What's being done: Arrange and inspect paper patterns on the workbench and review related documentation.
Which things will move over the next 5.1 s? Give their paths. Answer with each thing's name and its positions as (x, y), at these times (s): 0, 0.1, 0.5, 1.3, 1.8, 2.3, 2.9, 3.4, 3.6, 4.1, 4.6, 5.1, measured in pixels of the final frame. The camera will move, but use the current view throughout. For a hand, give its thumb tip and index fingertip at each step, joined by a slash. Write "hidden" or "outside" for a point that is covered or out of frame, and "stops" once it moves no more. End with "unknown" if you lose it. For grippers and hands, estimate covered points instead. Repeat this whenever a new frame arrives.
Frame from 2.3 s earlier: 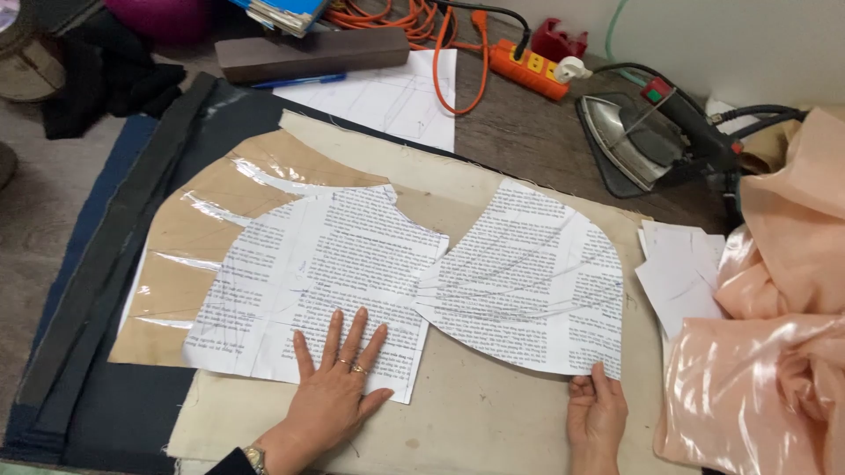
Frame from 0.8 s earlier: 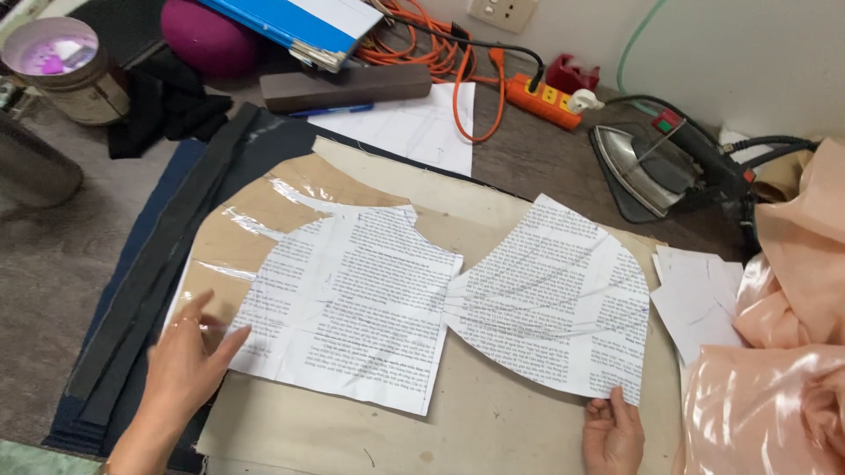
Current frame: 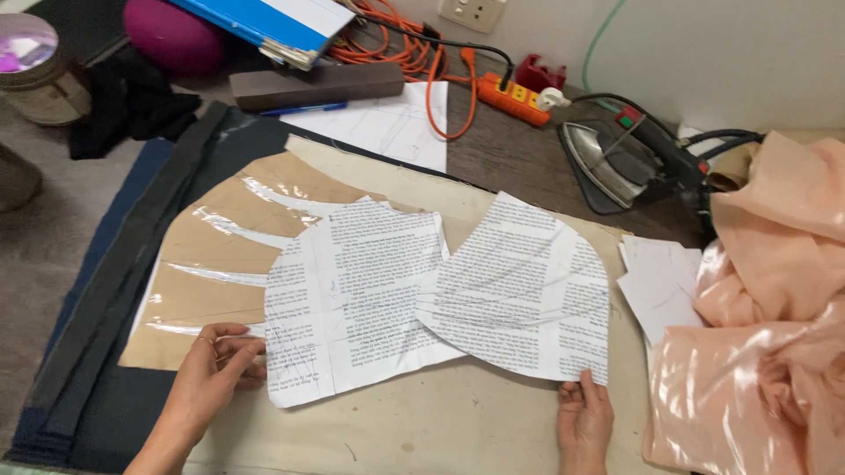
large printed paper pattern with neckline: (357, 301) (358, 299) (365, 302) (358, 300) (362, 316) (389, 358) stops
left hand: (257, 340)/(248, 333) (268, 343)/(253, 324) (292, 358)/(293, 361) (260, 331)/(271, 322) (269, 390)/(263, 366) (280, 390)/(293, 365) (285, 382)/(293, 366) stops

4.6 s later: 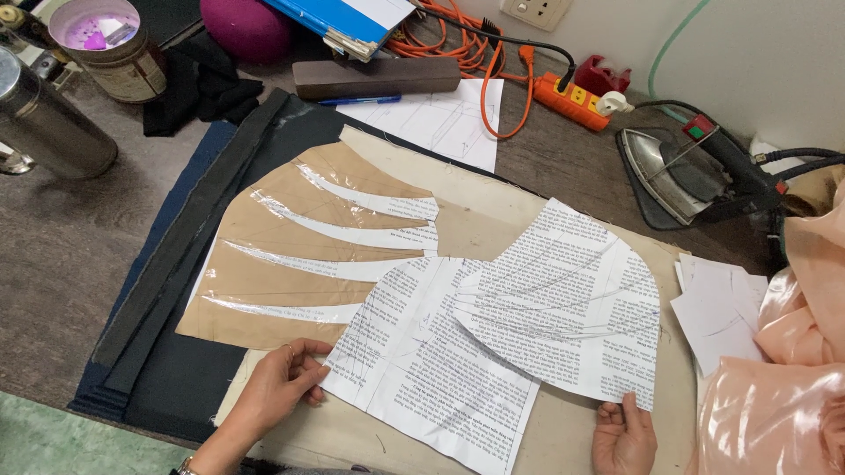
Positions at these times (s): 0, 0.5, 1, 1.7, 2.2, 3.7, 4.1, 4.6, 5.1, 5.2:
brown paper pattern with taped white inserts: (316, 247) (316, 247) (316, 247) (316, 247) (320, 255) (320, 252) (316, 247) (257, 231) (322, 285) (324, 284)
large printed paper pattern with neckline: (428, 359) (429, 360) (450, 344) (485, 285) stops
curved printed paper pattern with pencil lines: (566, 303) (567, 305) (590, 300) (572, 301) (567, 303) (565, 303) (563, 304) (564, 305) (544, 309) (546, 310)
left hand: (326, 369)/(333, 353) (326, 369)/(333, 353) (339, 361)/(345, 347) (397, 340)/(403, 315) (190, 324)/(163, 309) (186, 278)/(189, 282) (205, 285)/(203, 275) (136, 308)/(138, 300) (218, 315)/(209, 306) (222, 316)/(206, 300)
right hand: (628, 395)/(633, 383) (628, 396)/(631, 386) (635, 399)/(642, 387) (631, 397)/(635, 390) (629, 399)/(632, 390) (629, 397)/(632, 393) (629, 398)/(633, 390) (629, 396)/(633, 387) (625, 393)/(621, 390) (632, 394)/(623, 400)

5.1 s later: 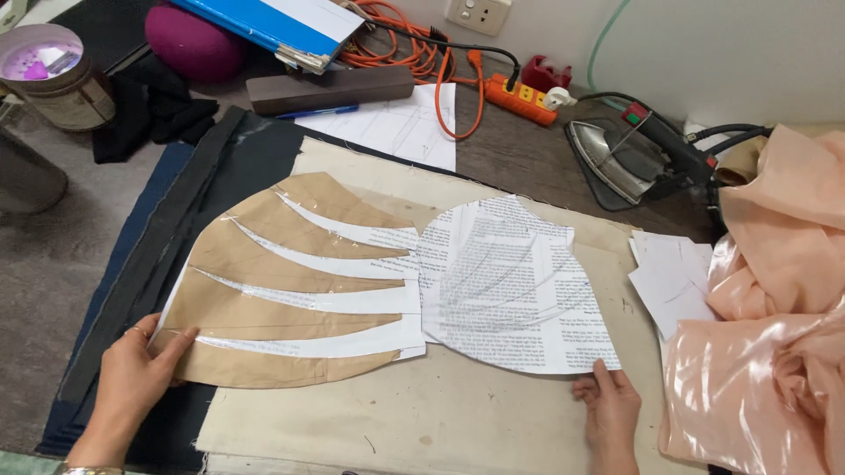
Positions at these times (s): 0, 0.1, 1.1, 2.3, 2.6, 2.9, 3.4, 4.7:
left hand: (192, 331)/(182, 325) (196, 333)/(178, 319) (135, 334)/(134, 308) (140, 332)/(140, 307) (146, 328)/(140, 308) (148, 328)/(143, 310) stops

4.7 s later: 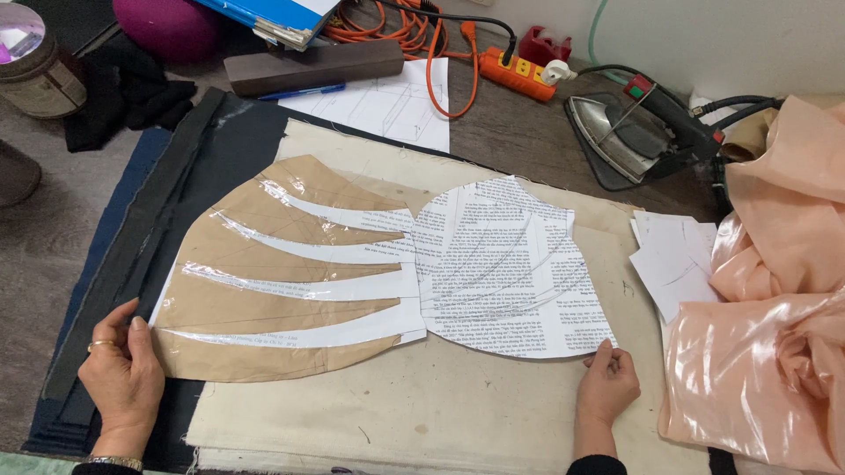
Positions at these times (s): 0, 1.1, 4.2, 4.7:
brown paper pattern with taped white inserts: (291, 270) (289, 269) (270, 272) (270, 272)
right hand: (609, 343)/(595, 357) (608, 343)/(594, 357) outside/(6, 331) outside/(13, 305)

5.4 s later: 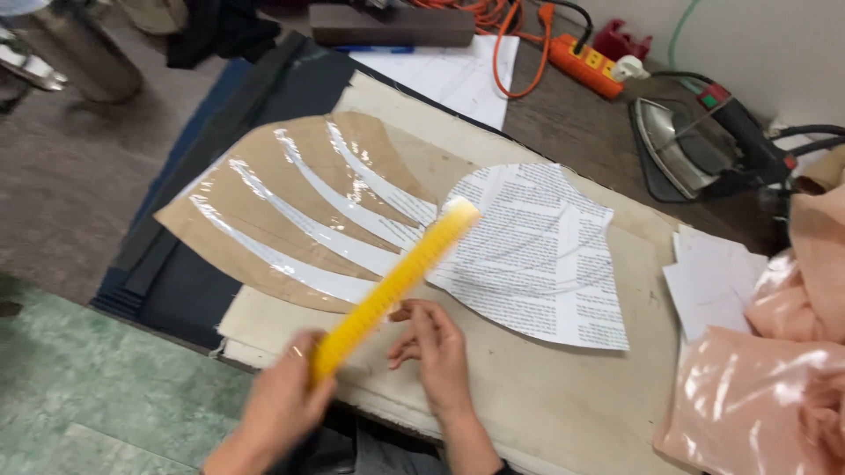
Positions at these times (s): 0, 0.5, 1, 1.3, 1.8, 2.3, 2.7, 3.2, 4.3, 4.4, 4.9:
brown paper pattern with taped white inserts: (306, 211) (301, 225) (288, 199) (288, 192) stops
yellow ruler: (337, 346) (146, 205) (144, 138) (170, 181) (277, 307) (259, 309) (248, 302) (245, 304) (245, 260) (257, 236) (479, 192)
left hand: (325, 373)/(316, 338) (157, 226)/(135, 222) (149, 155)/(134, 139) (187, 199)/(155, 178) (267, 306)/(280, 281) (273, 297)/(288, 274) (273, 285)/(287, 266) (273, 282)/(285, 265) (242, 245)/(250, 229) (253, 214)/(262, 196) (346, 132)/(340, 114)
right hand: (416, 309)/(401, 307) (412, 319)/(402, 320) (379, 294)/(370, 294) (379, 289)/(367, 293) (379, 292)/(372, 300) (376, 294)/(370, 304) (378, 294)/(373, 304) (378, 293)/(373, 301) (388, 278)/(381, 277) (374, 272)/(373, 259) (470, 262)/(471, 265)

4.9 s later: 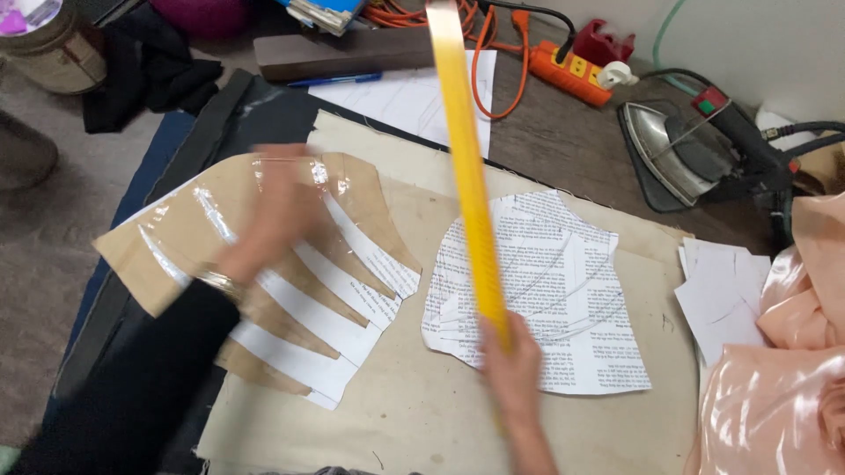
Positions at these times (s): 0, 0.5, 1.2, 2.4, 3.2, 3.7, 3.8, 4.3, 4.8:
brown paper pattern with taped white inserts: (280, 270) (272, 274) (285, 326) (281, 318) (286, 324) (299, 319) stops
yellow ruler: (478, 231) (511, 267) stops
left hand: (322, 185)/(312, 163) (189, 211)/(172, 216) (155, 312)/(140, 297) (397, 290)/(393, 280) (392, 280)/(388, 275) (288, 228)/(272, 196) (287, 227)/(280, 196) (291, 223)/(286, 189) (305, 232)/(321, 195)
right hand: (482, 321)/(482, 320) (515, 318)/(516, 308) (402, 287)/(409, 248) (409, 286)/(414, 263) (430, 277)/(431, 277) (434, 273)/(433, 274) stops

